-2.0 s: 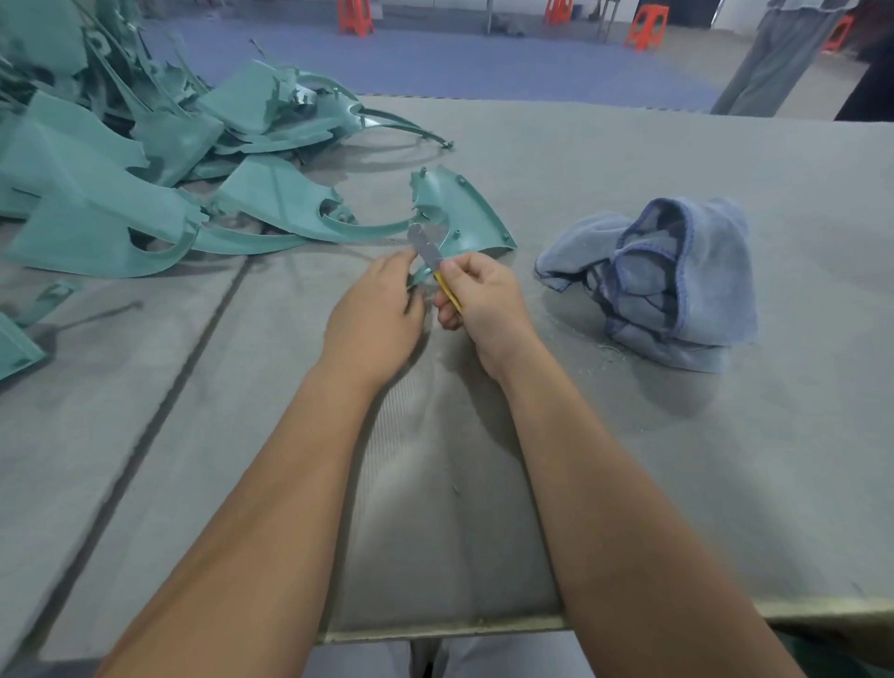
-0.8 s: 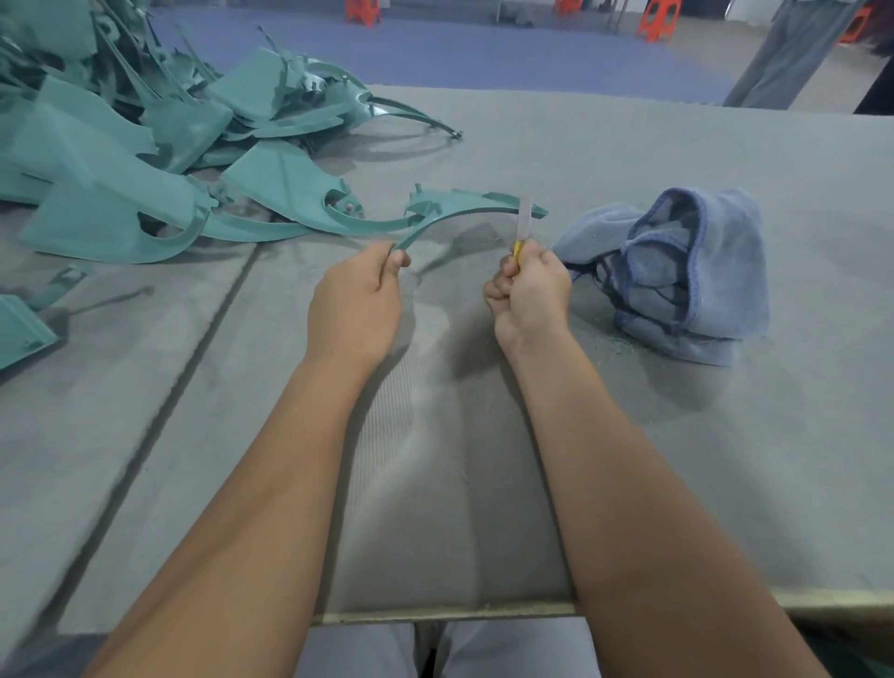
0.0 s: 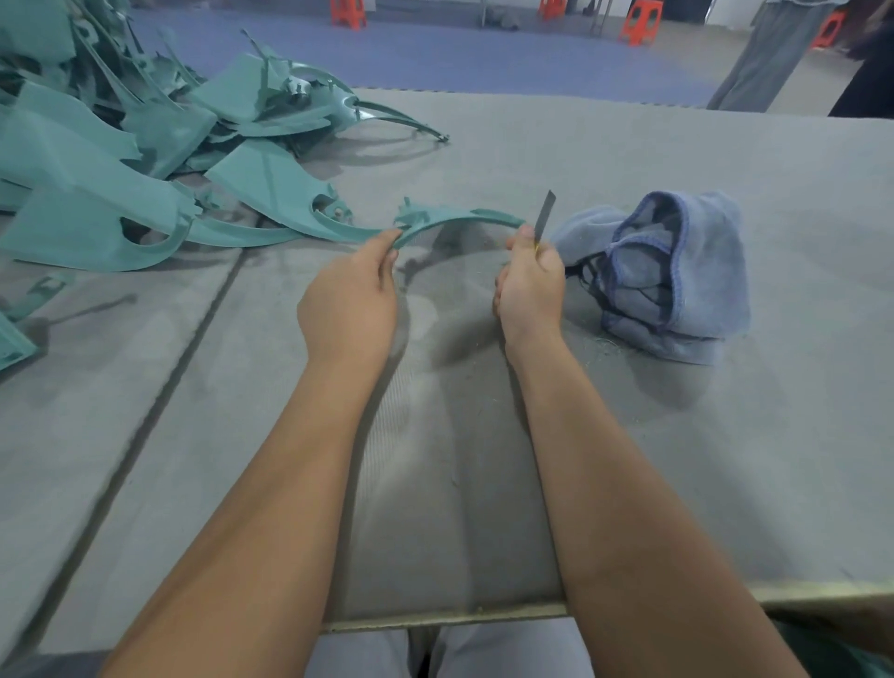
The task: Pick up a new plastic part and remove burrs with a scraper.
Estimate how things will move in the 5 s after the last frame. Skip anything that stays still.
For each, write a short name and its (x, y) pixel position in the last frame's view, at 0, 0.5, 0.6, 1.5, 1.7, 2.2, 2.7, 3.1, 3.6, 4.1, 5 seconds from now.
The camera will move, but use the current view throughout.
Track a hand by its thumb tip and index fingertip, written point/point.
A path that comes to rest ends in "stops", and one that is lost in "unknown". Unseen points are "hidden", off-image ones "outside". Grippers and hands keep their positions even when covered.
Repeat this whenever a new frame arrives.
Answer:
teal plastic part with a long curved arm: (450, 215) (509, 218) (468, 221) (451, 225) (450, 228) (446, 223) (460, 226) (469, 229) (466, 228) (458, 234) (494, 192)
yellow-handled scraper knife: (539, 240) (599, 233) (589, 234) (511, 254) (477, 255) (507, 259) (499, 250) (454, 256) (417, 265) (520, 235) (552, 259)
left hand: (384, 243)/(390, 221) (406, 250)/(423, 230) (382, 245)/(394, 224) (373, 253)/(381, 249) (384, 258)/(394, 246) (377, 255)/(388, 247) (394, 258)/(404, 252) (393, 257)/(404, 262) (394, 255)/(403, 251) (399, 252)/(407, 238) (351, 235)/(325, 192)
right hand: (526, 226)/(502, 247) (581, 228)/(550, 238) (578, 229)/(544, 247) (521, 250)/(511, 269) (489, 251)/(480, 275) (514, 258)/(511, 282) (509, 246)/(498, 269) (465, 246)/(465, 279) (430, 253)/(433, 289) (499, 224)/(514, 249) (534, 226)/(536, 236)

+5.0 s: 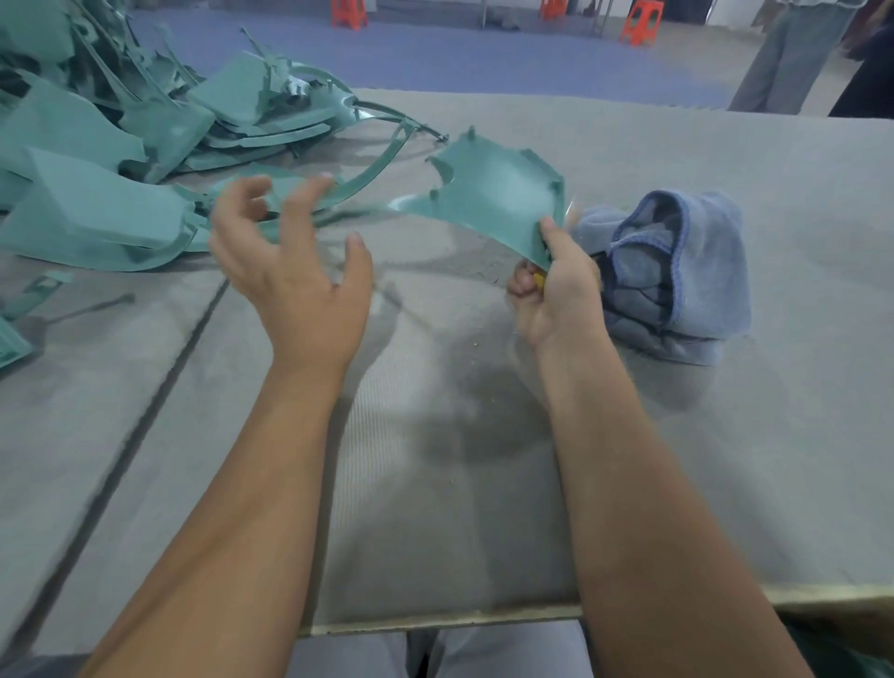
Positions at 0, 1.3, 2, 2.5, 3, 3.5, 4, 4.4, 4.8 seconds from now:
teal plastic part with a long curved arm: (492, 192) (382, 205) (386, 196) (389, 195) (379, 209) (378, 207) (384, 202) stops
yellow-handled scraper knife: (550, 259) (411, 255) (401, 286) (406, 281) (469, 243) (494, 236) (476, 235) (431, 257) (437, 246)
left hand: (348, 234)/(321, 191) (369, 262)/(375, 238) (374, 257)/(393, 243) (375, 264)/(392, 246) (365, 263)/(378, 244) (355, 256)/(361, 241) (359, 255)/(364, 242) (361, 255)/(373, 246) (359, 255)/(370, 246)
right hand: (532, 225)/(534, 236) (412, 256)/(423, 286) (409, 277)/(403, 298) (416, 272)/(408, 292) (460, 246)/(453, 261) (512, 214)/(462, 233) (475, 235)/(466, 233) (434, 259)/(423, 259) (440, 252)/(428, 250)

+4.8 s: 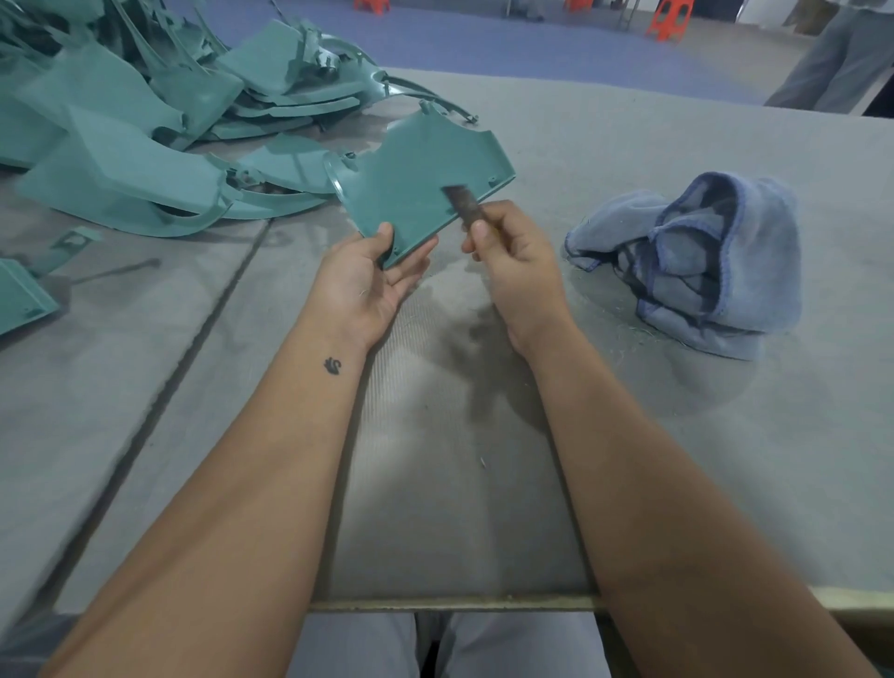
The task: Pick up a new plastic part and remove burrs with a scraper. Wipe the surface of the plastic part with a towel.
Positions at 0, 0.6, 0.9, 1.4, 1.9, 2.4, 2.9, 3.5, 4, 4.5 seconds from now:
teal plastic part with a long curved arm: (419, 175) (434, 168) (426, 172) (427, 171) (428, 169) (404, 156) (424, 175) (443, 202) (415, 184) (420, 192)
yellow-handled scraper knife: (475, 221) (453, 233) (490, 211) (463, 234) (465, 229) (469, 257) (483, 293) stops
blue-grey towel: (703, 261) (703, 261) (703, 261) (703, 261) (703, 261) (703, 261) (703, 261) (683, 250) (639, 232) (596, 252)
left hand: (391, 229)/(403, 219) (401, 226)/(415, 207) (398, 232)/(412, 216) (395, 229)/(411, 216) (395, 228)/(411, 213) (366, 199)/(369, 177) (388, 201)/(387, 177) (417, 212)/(412, 182) (385, 200)/(373, 174) (389, 205)/(380, 183)
right hand: (476, 229)/(466, 225) (462, 238)/(451, 237) (494, 218)/(483, 219) (466, 238)/(454, 243) (468, 233)/(454, 236) (475, 261)/(469, 272) (499, 215)/(482, 219) (716, 220)/(745, 192) (522, 246)/(518, 261) (619, 196)/(616, 209)

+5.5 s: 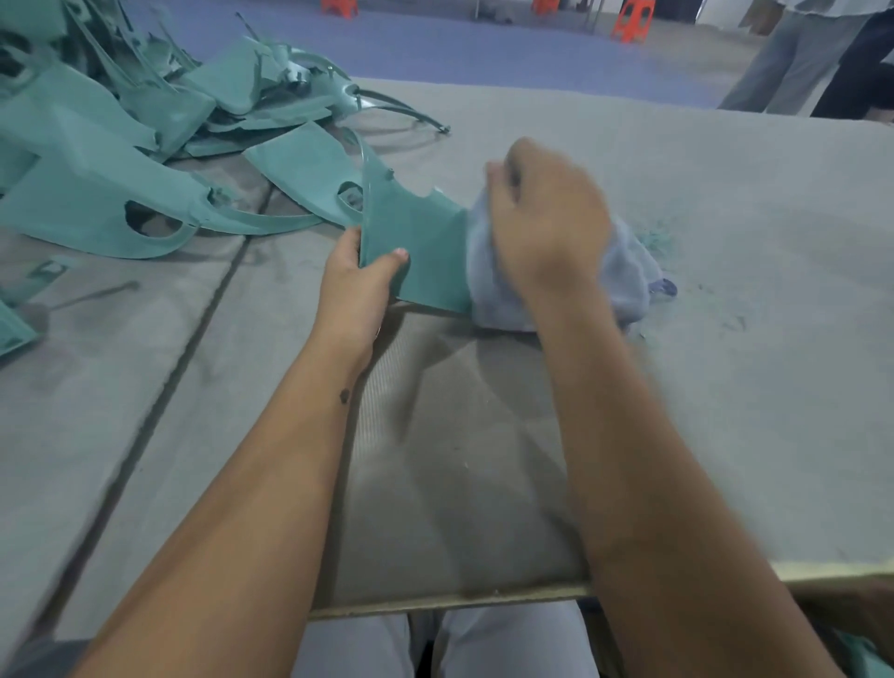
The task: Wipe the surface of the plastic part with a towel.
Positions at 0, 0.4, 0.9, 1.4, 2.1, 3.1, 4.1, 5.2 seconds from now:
teal plastic part with a long curved arm: (419, 249) (386, 246) (414, 258) (396, 259) (402, 257) (386, 245) (369, 191) (392, 231)
blue-grey towel: (559, 273) (530, 281) (551, 272) (518, 277) (527, 285) (547, 282) (479, 290) (505, 287)
left hand: (399, 254)/(399, 225) (353, 225)/(406, 225) (366, 236)/(387, 213) (367, 231)/(403, 229) (353, 230)/(398, 226) (326, 220)/(362, 209) (362, 217)/(369, 210) (330, 194)/(385, 179)
right hand: (497, 154)/(509, 177) (395, 273)/(396, 282) (500, 214)/(485, 191) (410, 221)/(402, 230) (447, 247)/(444, 262) (468, 267)/(455, 269) (443, 248)/(428, 233) (420, 236)/(409, 227)

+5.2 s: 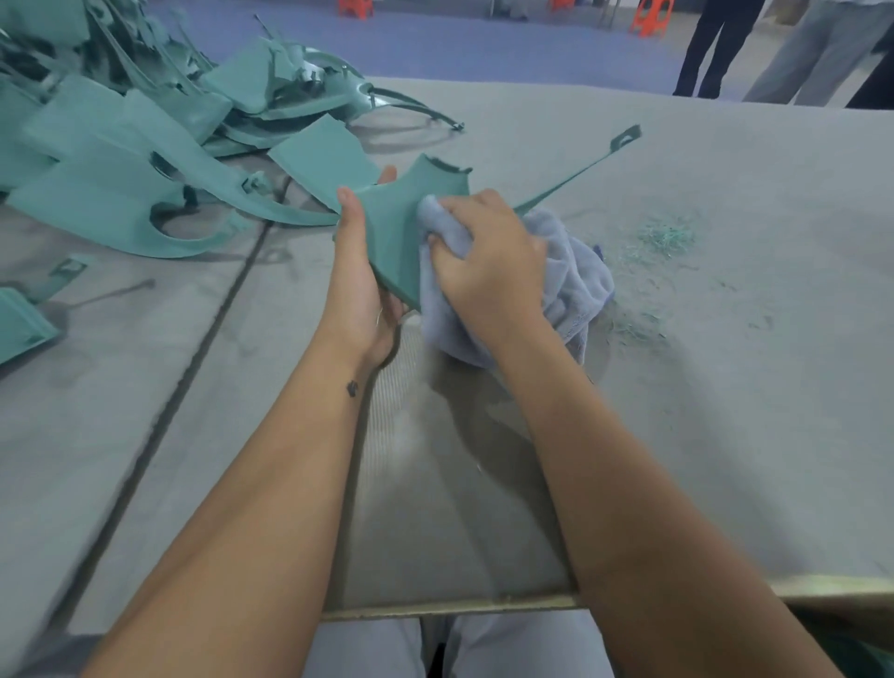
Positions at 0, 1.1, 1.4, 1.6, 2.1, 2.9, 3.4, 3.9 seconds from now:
teal plastic part with a long curved arm: (405, 226) (417, 232) (412, 228) (407, 228) (379, 208) (398, 227) (408, 270) (418, 211)
blue-grey towel: (520, 284) (528, 284) (521, 297) (535, 287) (518, 290) (538, 277) (567, 258) (533, 268)
left hand: (343, 190)/(398, 174) (400, 203)/(405, 173) (418, 241)/(429, 209) (403, 234)/(381, 177) (371, 222)/(363, 205) (384, 237)/(384, 217) (385, 265)/(380, 238) (408, 226)/(403, 201)
right hand: (433, 232)/(422, 223) (441, 219)/(436, 234) (422, 285)/(434, 294) (452, 242)/(466, 273) (417, 270)/(413, 278) (481, 224)/(486, 217) (580, 189)/(601, 185) (503, 210)/(523, 206)

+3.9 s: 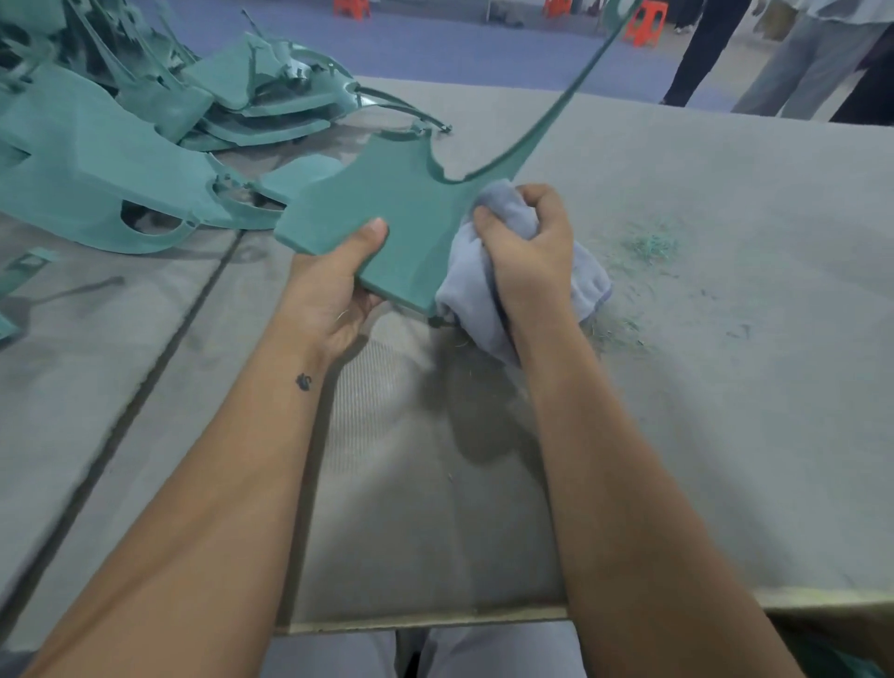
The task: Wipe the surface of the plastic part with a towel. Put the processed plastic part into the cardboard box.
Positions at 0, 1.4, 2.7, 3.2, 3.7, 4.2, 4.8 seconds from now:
teal plastic part with a long curved arm: (394, 212) (372, 202) outside outside outside outside hidden
blue-grey towel: (517, 273) (568, 250) (568, 250) (568, 250) (568, 250) (568, 250) (623, 258)
left hand: (385, 228)/(380, 202) (334, 214)/(334, 203) outside outside outside (530, 299)/(572, 306) (375, 260)/(394, 245)
right hand: (481, 214)/(501, 211) (492, 200)/(522, 166) outside outside outside (531, 260)/(515, 270) (531, 208)/(518, 199)

